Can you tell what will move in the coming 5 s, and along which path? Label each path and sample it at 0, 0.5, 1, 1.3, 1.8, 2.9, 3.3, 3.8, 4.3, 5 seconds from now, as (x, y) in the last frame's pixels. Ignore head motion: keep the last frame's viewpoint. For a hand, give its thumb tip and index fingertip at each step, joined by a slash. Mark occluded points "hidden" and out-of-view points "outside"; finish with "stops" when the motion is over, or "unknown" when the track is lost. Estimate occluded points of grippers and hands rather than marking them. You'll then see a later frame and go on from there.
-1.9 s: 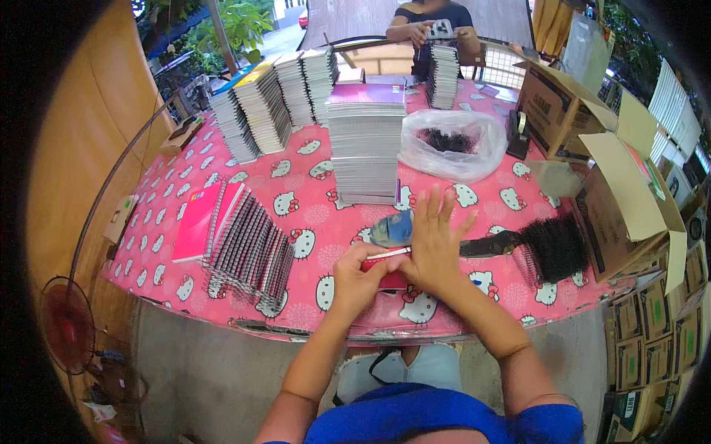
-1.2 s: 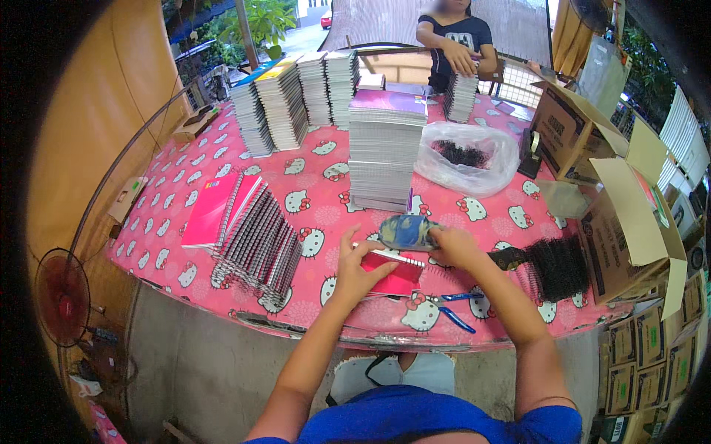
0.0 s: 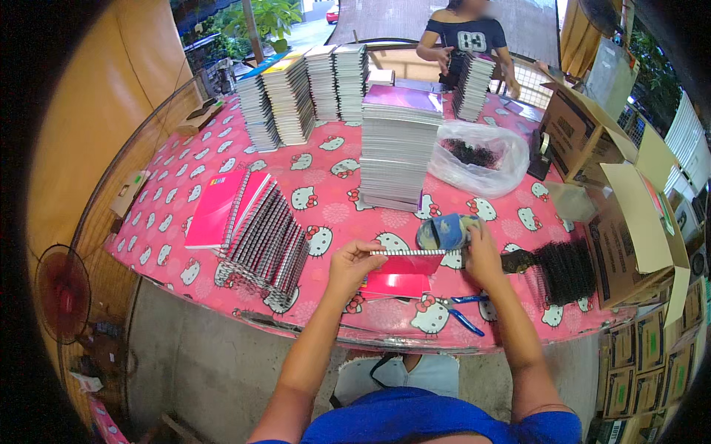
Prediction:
blue-handled cutting pliers: (459, 309) (434, 304) (430, 307) (472, 281) (488, 290) stops
pink notebook: (407, 263) (406, 269) (401, 259) (195, 209) (234, 204) (225, 208) stops
pink notebook: (398, 284) (398, 284) (398, 284) (398, 284) (398, 284) (399, 277) (402, 273) stops
black spiral coil: hidden hidden hidden hidden hidden (531, 266) (450, 270) stops
left hand: (381, 256)/(379, 245) (401, 282)/(395, 271) (384, 281)/(378, 274) (152, 233)/(156, 247) (184, 212)/(196, 205) (398, 263)/(395, 256) (404, 267)/(400, 259) (415, 272)/(409, 263) (410, 273)/(405, 261) (409, 272)/(402, 262)
right hand: (467, 248)/(470, 224) (434, 319)/(442, 291) (437, 309)/(428, 301) (462, 279)/(466, 262) (259, 147)/(269, 163) (520, 265)/(524, 258) (447, 276)/(446, 263) (437, 271)/(430, 258) (425, 272)/(430, 257) (421, 270)/(429, 255)

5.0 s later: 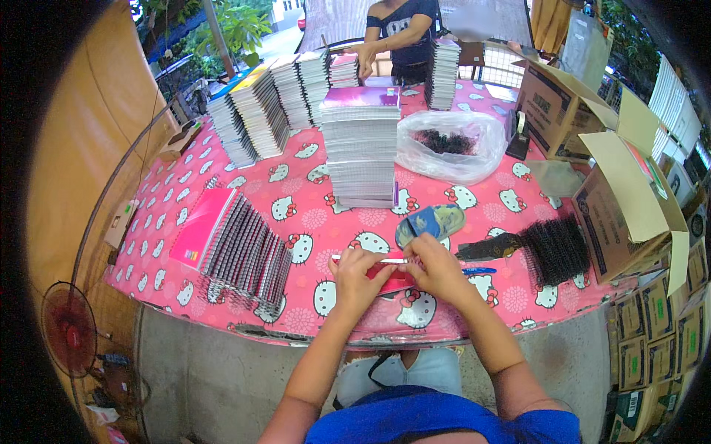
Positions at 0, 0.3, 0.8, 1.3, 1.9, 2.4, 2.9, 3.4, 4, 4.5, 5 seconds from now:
blue camouflage slipper: (430, 224) (430, 224) (427, 227) (417, 239) (417, 239) (418, 236) (383, 244) (385, 231) (444, 233) stops
blue-handled cutting pliers: (477, 272) (477, 272) (477, 272) (477, 272) (477, 272) (477, 272) (477, 272) (477, 272) (456, 285) (391, 299) (387, 312)
pink notebook: (384, 270) (384, 271) (383, 269) (382, 270) (383, 273) (384, 275) (379, 278) (384, 269) (390, 270) (374, 251) (375, 256)
black spiral coil: (433, 265) (433, 265) (432, 266) (419, 266) (415, 264) (409, 267) (387, 273) (388, 258) (394, 259) (378, 245) (379, 252)
left hand: (392, 269)/(383, 259) (392, 270)/(383, 259) (396, 271)/(384, 257) (390, 267)/(374, 250) (379, 269)/(364, 260) (384, 272)/(371, 256) (354, 268)/(347, 248) (353, 265)/(350, 250) (371, 263)/(367, 254) (371, 271)/(360, 267) (365, 274)/(360, 267)
right hand: (402, 265)/(408, 250) (399, 268)/(404, 254) (445, 233)/(442, 208) (434, 258)/(423, 230) (431, 259)/(415, 234) (427, 259)/(415, 230) (407, 253)/(394, 231) (416, 237)/(402, 217) (461, 295)/(473, 269) (406, 305)/(413, 277) (410, 298)/(392, 303)

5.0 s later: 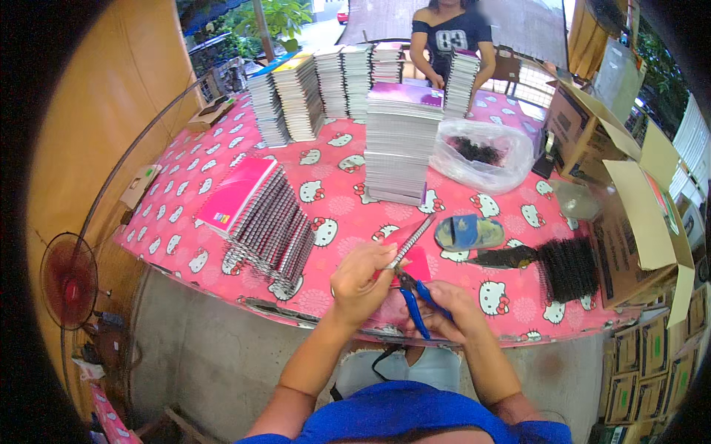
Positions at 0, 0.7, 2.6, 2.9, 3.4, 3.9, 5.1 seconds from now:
blue-handled cutting pliers: (414, 296) (479, 299) stops
pink notebook: (410, 242) hidden (227, 249) (201, 260) (242, 180) (247, 186) (247, 186)
black spiral coil: hidden hidden hidden hidden hidden (568, 267) (459, 262)
left hand: (395, 260)/(392, 252) (273, 145)/(283, 130) (221, 258)/(209, 253) (191, 261)/(186, 262) (233, 223)/(239, 197) (316, 277)/(323, 241) (423, 257)/(419, 250)
right hand: (433, 290)/(413, 293) (572, 247)/(584, 241) (498, 301)/(503, 288) (494, 301)/(500, 289) (507, 302)/(512, 292) (560, 270)/(570, 266) (444, 261)/(443, 254)

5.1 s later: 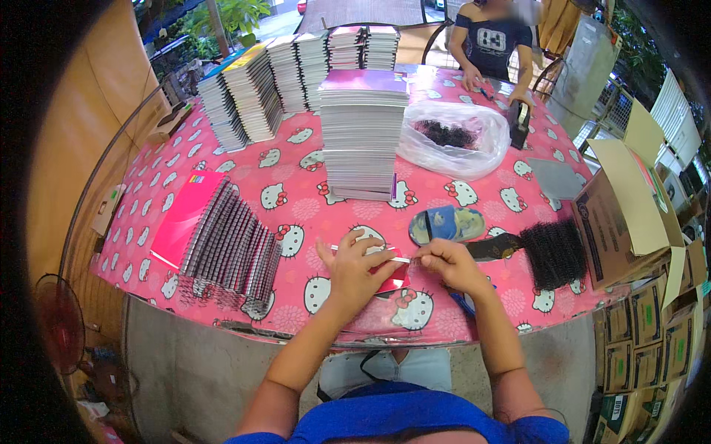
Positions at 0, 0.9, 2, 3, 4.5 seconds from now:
blue camouflage slipper: (447, 225) (442, 226) (398, 230) (449, 233) (451, 235)
blue-handled cutting pliers: (463, 302) (463, 302) (463, 302) (463, 302) (392, 311)
black spiral coil: (435, 262) (438, 269) (391, 263) (391, 248) (386, 257)
left hand: (395, 261)/(390, 254) (400, 273)/(392, 260) (362, 259)/(353, 235) (352, 257)/(347, 247) (360, 287)/(367, 276)
right hand: (419, 263)/(416, 255) (460, 234)/(465, 216) (421, 242)/(418, 221) (426, 248)/(430, 239) (405, 310)/(394, 313)

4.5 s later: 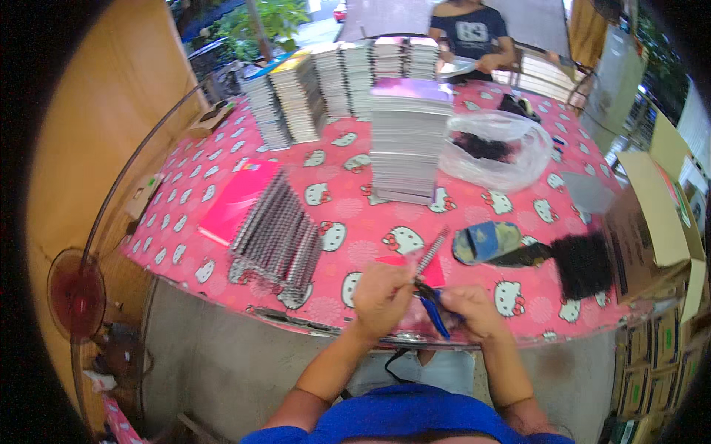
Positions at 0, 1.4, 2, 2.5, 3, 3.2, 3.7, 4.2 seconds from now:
blue-handled cutting pliers: (431, 304) (501, 299) stops
pink notebook: (429, 255) (232, 196) stops
black spiral coil: hidden (572, 262) (484, 270) (470, 272) (469, 274) (471, 278) (464, 274) (466, 273)
left hand: (402, 280)/(411, 270) (343, 279)/(347, 251) (421, 269)/(415, 255) (428, 270)/(424, 261) (427, 274)/(422, 267) (430, 275)/(425, 267) (424, 273)/(420, 263) (422, 273)/(419, 264)
right hand: (443, 305)/(431, 308) (559, 269)/(573, 258) (478, 272)/(477, 261) (455, 276)/(450, 263) (455, 271)/(451, 257) (451, 279)/(450, 268) (442, 273)/(442, 265) (437, 270)/(445, 259)

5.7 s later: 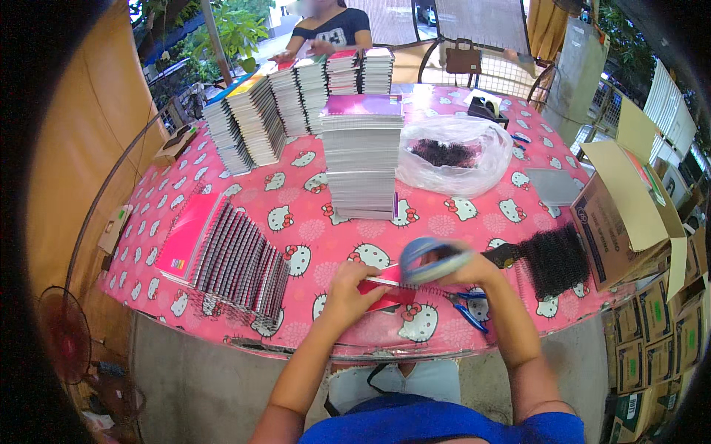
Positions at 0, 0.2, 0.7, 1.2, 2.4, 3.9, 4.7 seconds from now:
blue camouflage slipper: (435, 261) (426, 263) (394, 254) (447, 253) stops
blue-handled cutting pliers: (463, 304) (463, 304) (463, 304) (463, 304) (401, 318) (461, 302) (461, 302)
pink notebook: (389, 292) (383, 291) (380, 290) (381, 279) (384, 284) (191, 233) (191, 233)
black spiral coil: (427, 291) (414, 287) (388, 283) (383, 268) (383, 282) hidden hidden
black spiral coil: hidden hidden hidden hidden hidden (561, 248) (436, 283)
left hand: (386, 290)/(377, 275) (378, 287)/(372, 273) (360, 278)/(352, 264) (357, 279)/(354, 271) (371, 308)/(369, 298) (390, 273)/(380, 262) (397, 290)/(391, 285)
right hand: (435, 268)/(426, 242) (434, 282)/(418, 254) (416, 270)/(402, 243) (469, 262)/(471, 235) (402, 330)/(408, 307) (555, 248)/(562, 246) (426, 287)/(422, 277)

